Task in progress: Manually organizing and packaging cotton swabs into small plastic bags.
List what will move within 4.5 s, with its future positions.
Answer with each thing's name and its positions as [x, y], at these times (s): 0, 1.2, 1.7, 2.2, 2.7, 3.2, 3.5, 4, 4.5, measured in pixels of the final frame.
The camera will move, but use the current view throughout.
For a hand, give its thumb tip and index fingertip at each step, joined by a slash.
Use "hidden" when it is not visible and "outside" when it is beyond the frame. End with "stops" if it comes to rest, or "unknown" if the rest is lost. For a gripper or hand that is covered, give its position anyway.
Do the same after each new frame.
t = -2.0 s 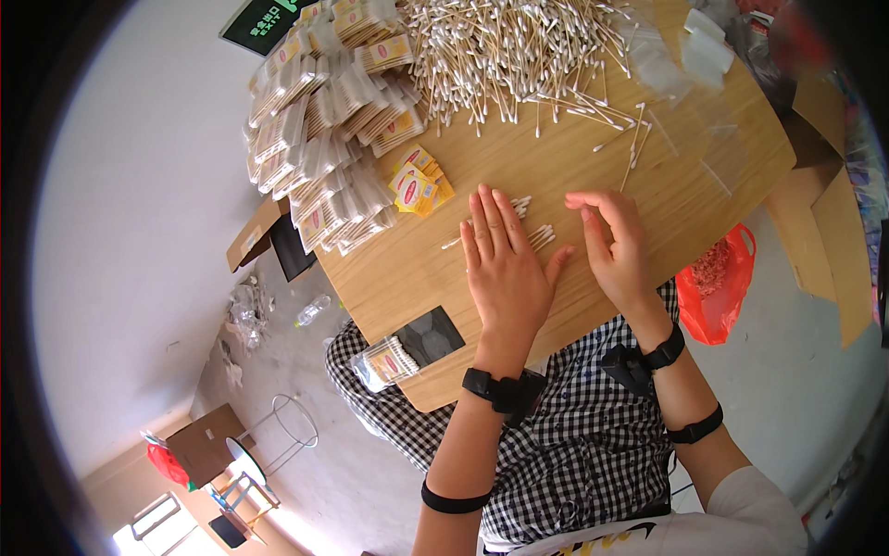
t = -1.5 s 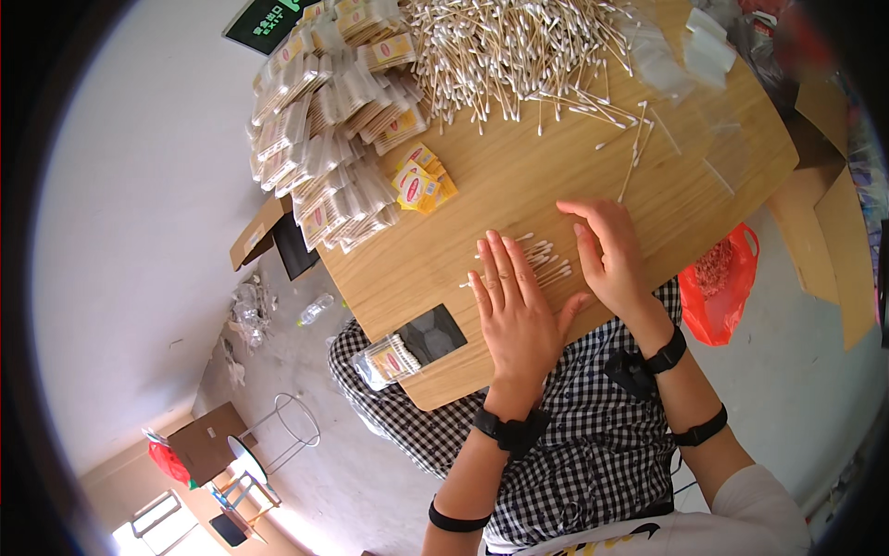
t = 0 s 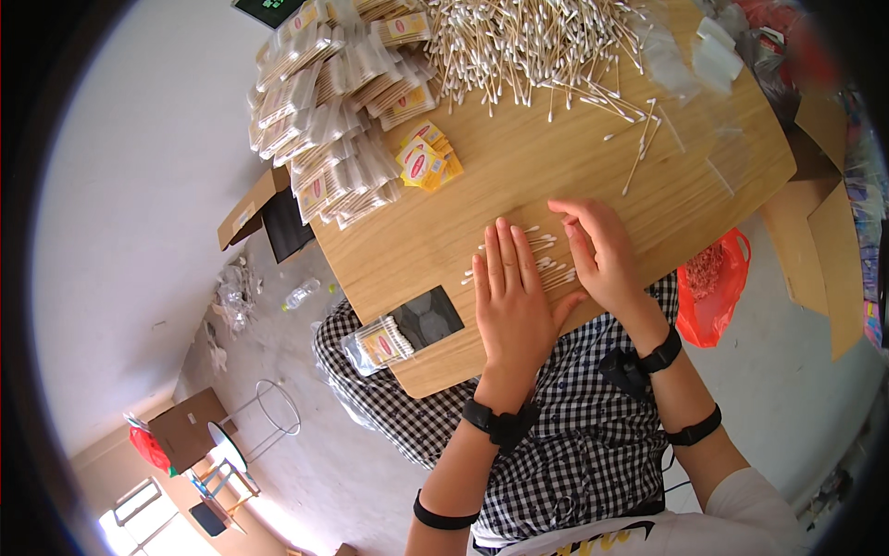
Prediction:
bunch of cotton swabs: [545, 261] [510, 260] [516, 254] [513, 257] [516, 259] [537, 258] stops
left hand: [582, 288]/[511, 229] [447, 289]/[415, 250] [463, 281]/[437, 234] [454, 270]/[433, 222] [478, 276]/[447, 219] [589, 304]/[515, 241] [585, 300]/[506, 240] unknown
right hand: [572, 226]/[557, 205] [523, 289]/[527, 202] [573, 235]/[562, 178] unknown

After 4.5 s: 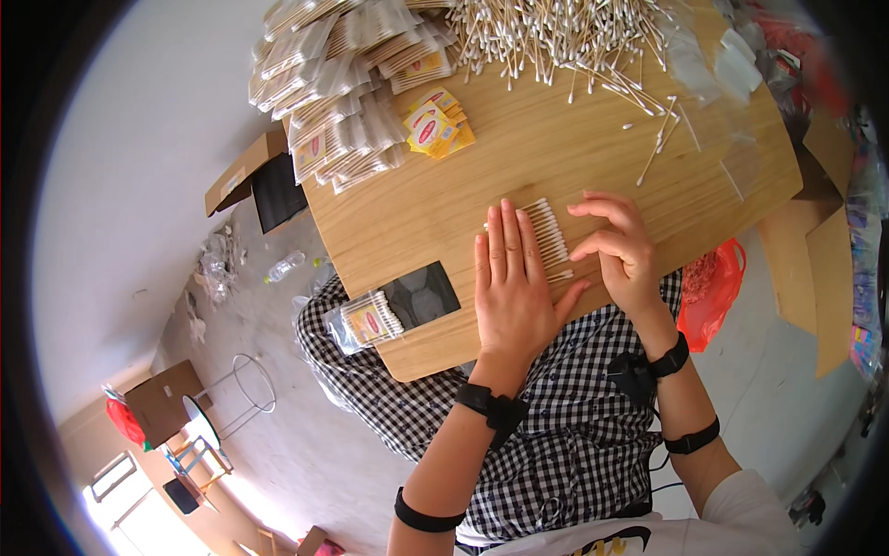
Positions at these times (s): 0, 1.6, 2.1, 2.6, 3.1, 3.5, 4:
bunch of cotton swabs: [545, 242] [548, 245] [549, 249] [549, 252] [550, 255] [551, 257] [528, 270]
small bunch of a few cotton swabs: hidden hidden hidden hidden [536, 210] [534, 195] [558, 174]
right hand: [592, 244]/[582, 258] [592, 234]/[573, 234] [589, 225]/[573, 223] [586, 219]/[569, 222] [574, 216]/[565, 215] [568, 187]/[568, 182] [553, 225]/[563, 173]

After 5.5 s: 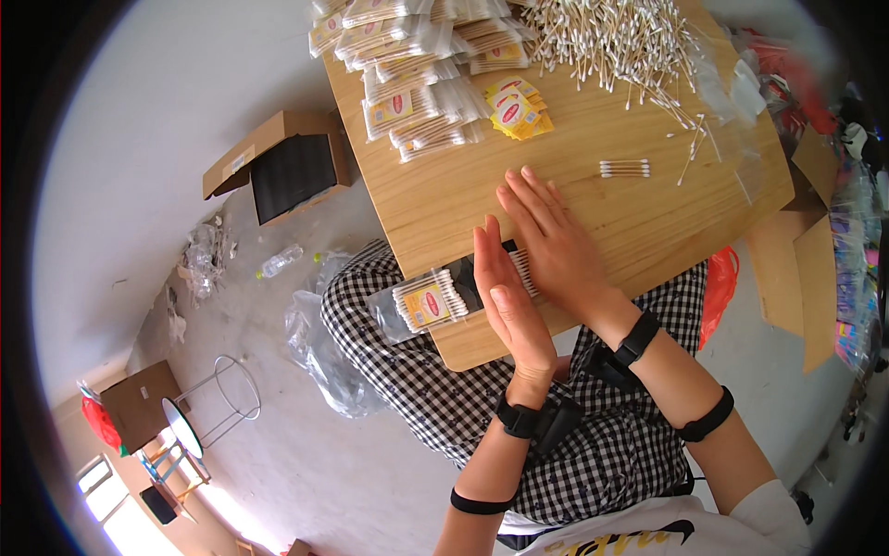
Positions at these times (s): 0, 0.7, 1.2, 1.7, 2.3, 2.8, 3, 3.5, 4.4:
bunch of cotton swabs: [521, 272] [480, 278] [460, 289] [450, 293] [452, 290] [452, 290] hidden hidden hidden
small clear plastic bag with yellow label: [422, 303] [443, 295] [440, 299] [440, 298] [432, 301] [430, 301] stops
small bunch of a few cotton swabs: [625, 168] [625, 168] [625, 168] [625, 168] [625, 168] [625, 168] [625, 168] [630, 195] hidden
left hand: [491, 286]/[476, 229] [400, 256]/[411, 276] [394, 256]/[417, 264] [399, 258]/[411, 265] [392, 276]/[394, 277] [453, 327]/[421, 272] [456, 317]/[427, 271] [604, 221]/[613, 181] [605, 226]/[610, 199]
right hand: [521, 234]/[507, 189] [486, 237]/[464, 191] [466, 247]/[440, 202] [454, 253]/[430, 207] [488, 248]/[473, 198] [466, 267]/[460, 212] [593, 206]/[569, 157] [683, 189]/[679, 146] [611, 208]/[608, 192]

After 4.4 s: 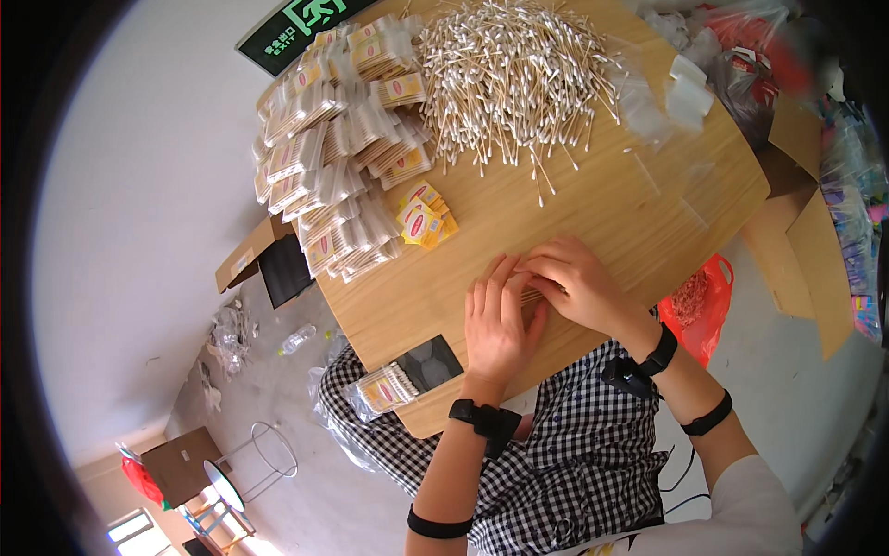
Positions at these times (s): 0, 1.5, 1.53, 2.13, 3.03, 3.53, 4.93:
bunch of cotton swabs: [529, 289] [521, 292] [523, 290] [544, 275] [540, 314] stops
left hand: [536, 297]/[529, 276] [549, 303]/[496, 247] [546, 301]/[497, 246] [547, 303]/[527, 263] [576, 341]/[503, 284] [576, 340]/[512, 288] [512, 280]/[505, 275]
right hand: [536, 281]/[527, 269] [533, 272]/[517, 254] [532, 270]/[515, 251] [576, 243]/[554, 230] [586, 278]/[570, 257] [554, 276]/[541, 260] [575, 224]/[571, 221]

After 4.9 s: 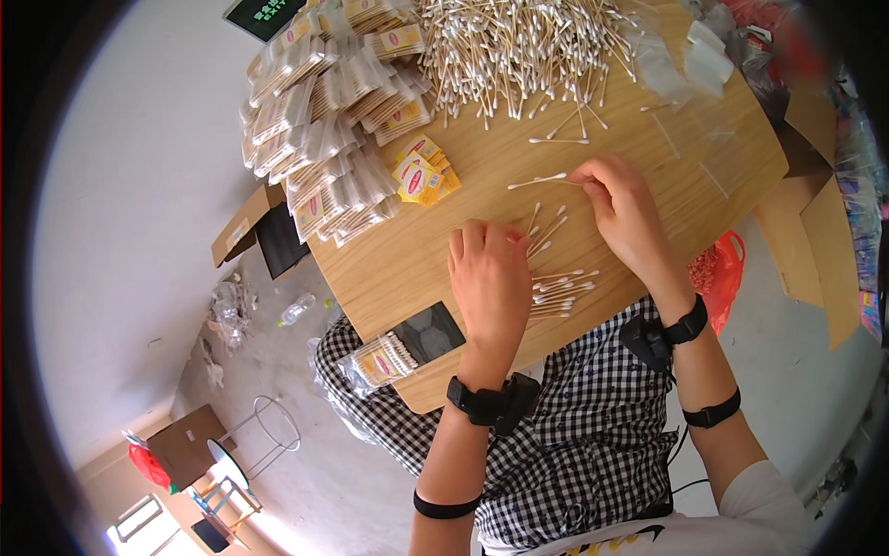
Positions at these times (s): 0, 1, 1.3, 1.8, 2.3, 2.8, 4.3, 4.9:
bunch of cotton swabs: [547, 281] [561, 281] [550, 262] [533, 264] [529, 265] [531, 262] [536, 273] [540, 265]
left hand: [519, 242]/[512, 236] [594, 308]/[530, 250] [596, 289]/[522, 232] [455, 312]/[415, 276] unknown
right hand: [589, 183]/[585, 180] [578, 252]/[570, 243] [601, 245]/[597, 220] [608, 234]/[588, 200] [606, 247]/[580, 209] [596, 227]/[573, 186] unknown

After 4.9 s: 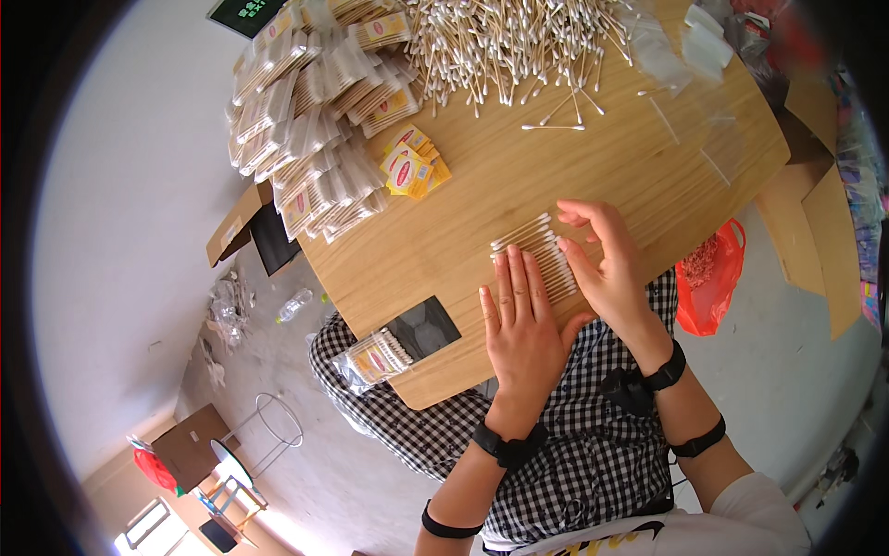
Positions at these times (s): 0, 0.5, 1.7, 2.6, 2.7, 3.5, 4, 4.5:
bunch of cotton swabs: [538, 256] [527, 253] [538, 253] [520, 258] [519, 259] [529, 271] [544, 264] [541, 263]
right hand: [564, 243]/[563, 207] [554, 241]/[554, 201] [566, 225]/[574, 188] [580, 215]/[549, 175] [574, 215]/[543, 177] [602, 265]/[564, 211] [605, 243]/[593, 222] [591, 265]/[585, 287]

